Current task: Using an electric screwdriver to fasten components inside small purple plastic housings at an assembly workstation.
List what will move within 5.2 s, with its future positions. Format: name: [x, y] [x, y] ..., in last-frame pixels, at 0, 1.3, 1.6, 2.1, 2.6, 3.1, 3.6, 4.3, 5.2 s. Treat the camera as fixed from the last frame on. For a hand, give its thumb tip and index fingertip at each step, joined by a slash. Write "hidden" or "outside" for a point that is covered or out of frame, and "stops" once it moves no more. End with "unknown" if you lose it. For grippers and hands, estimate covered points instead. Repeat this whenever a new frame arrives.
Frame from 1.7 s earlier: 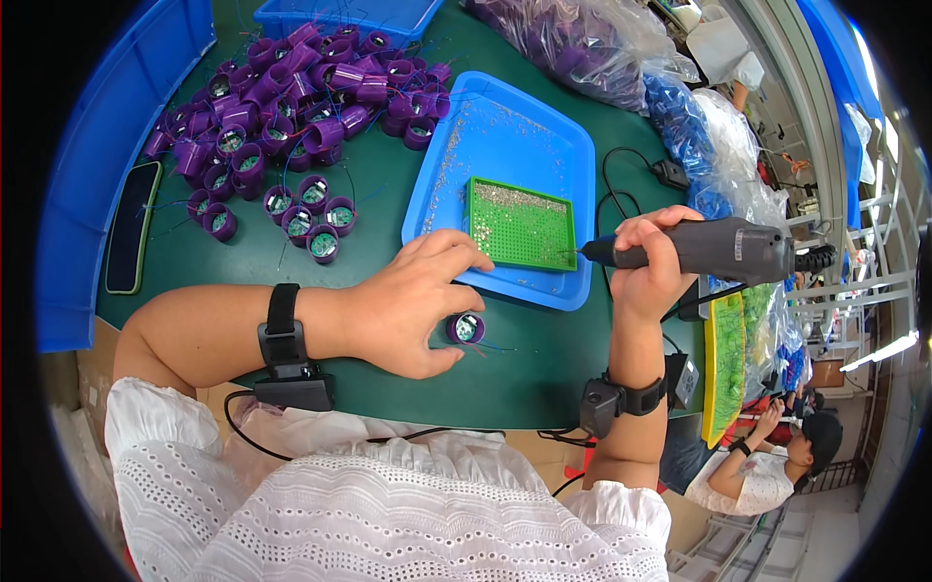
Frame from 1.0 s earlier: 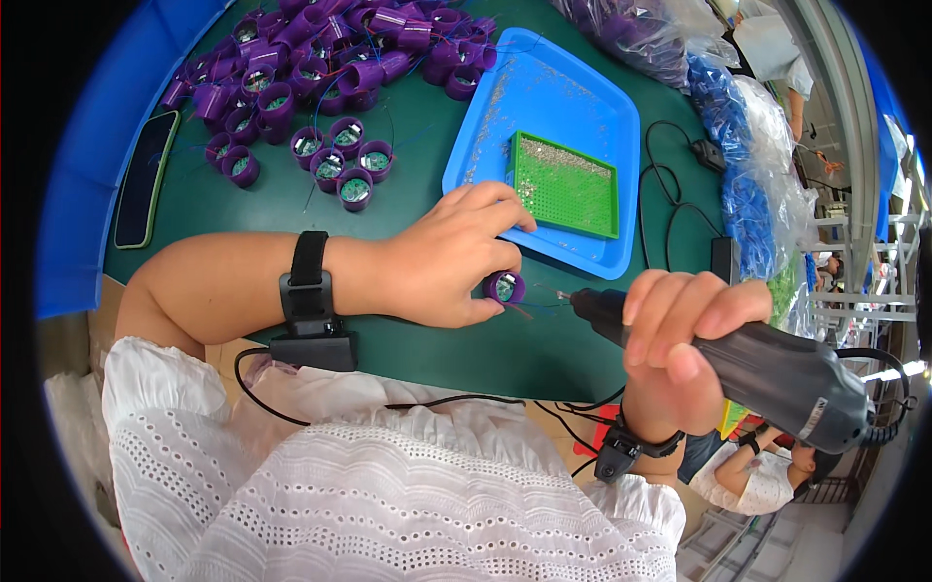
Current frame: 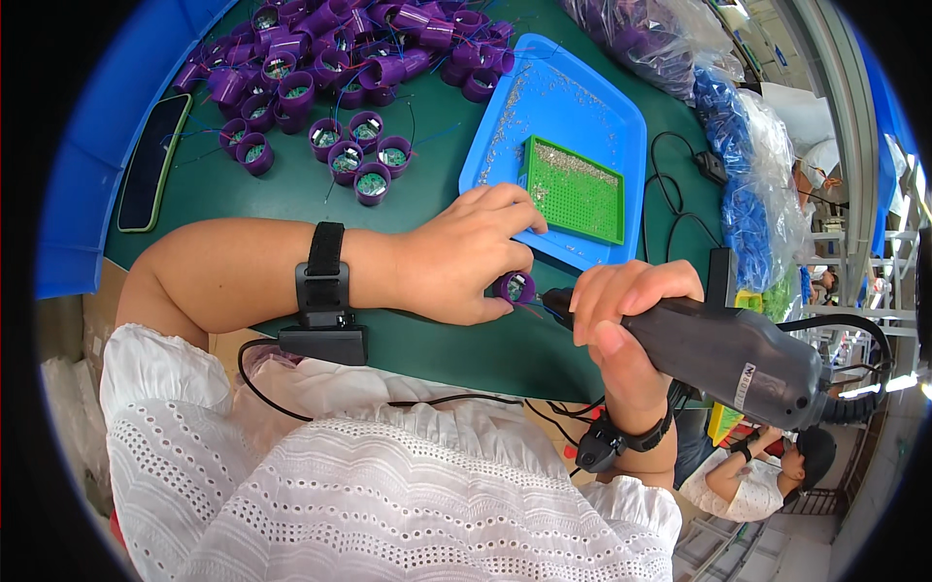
dark gray electric screwdriver: [692, 343] [780, 331] [773, 364] [750, 341] [773, 310] [750, 256] [747, 253] [763, 306] [702, 331]
purple housing with circuit board: hidden [513, 287] outside hidden hidden hidden hidden hidden hidden
purple housing with circuit board: [371, 183] [371, 183] [371, 183] [371, 183] [459, 267] [507, 294] [507, 295] [510, 291] hidden
right hand: [594, 323]/[635, 302] [736, 322]/[757, 281] [768, 352]/[780, 323] [740, 333]/[752, 304] [747, 282]/[764, 262] [703, 227]/[723, 215] [699, 223]/[718, 211] [749, 293]/[770, 267] [615, 314]/[657, 288]

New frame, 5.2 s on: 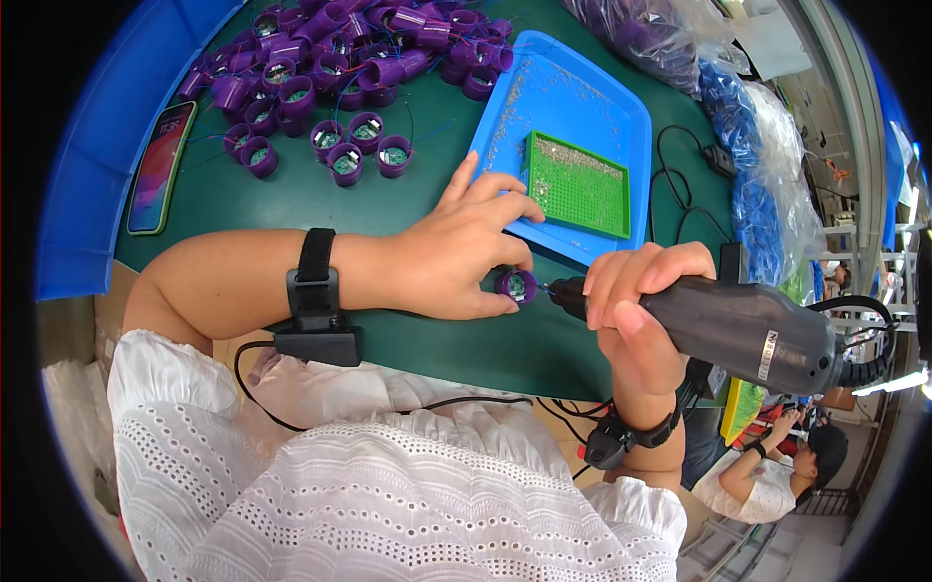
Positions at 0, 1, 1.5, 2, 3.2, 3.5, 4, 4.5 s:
dark gray electric screwdriver: [706, 322] [703, 284] [699, 255] [781, 281] [754, 241] [773, 265] [719, 324] [699, 311]
right hand: [615, 306]/[658, 278] [625, 272]/[661, 250] [595, 262]/[634, 237] [746, 262]/[766, 232] [699, 214]/[723, 200] [743, 243]/[762, 225] [660, 323]/[699, 287] [632, 314]/[676, 279]

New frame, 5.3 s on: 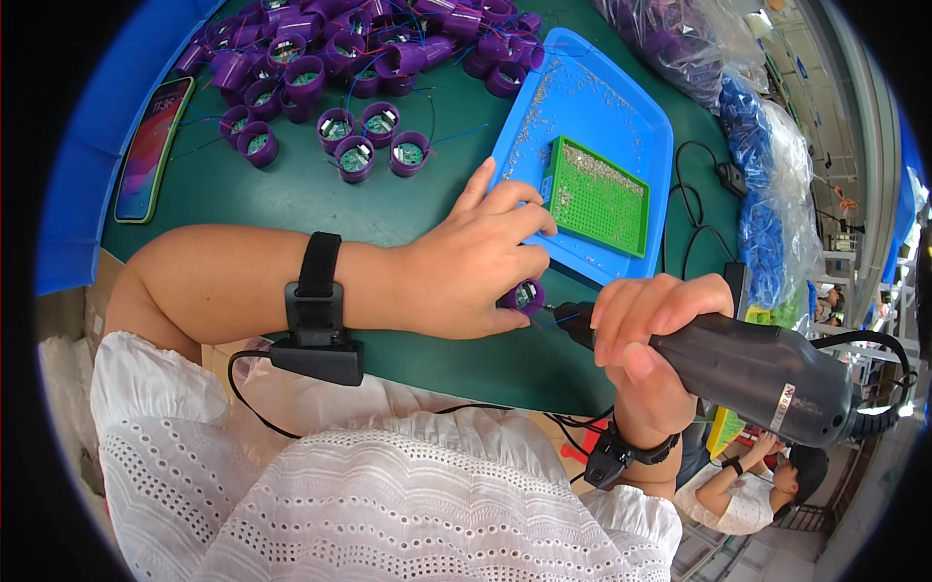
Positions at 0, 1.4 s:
dark gray electric screwdriver: [714, 359] [808, 397]
purple housing with circuit board: [524, 297] [507, 145]
left hand: [511, 314]/[515, 281] [485, 185]/[485, 132]
right hand: [625, 345]/[671, 318] [783, 392]/[808, 356]

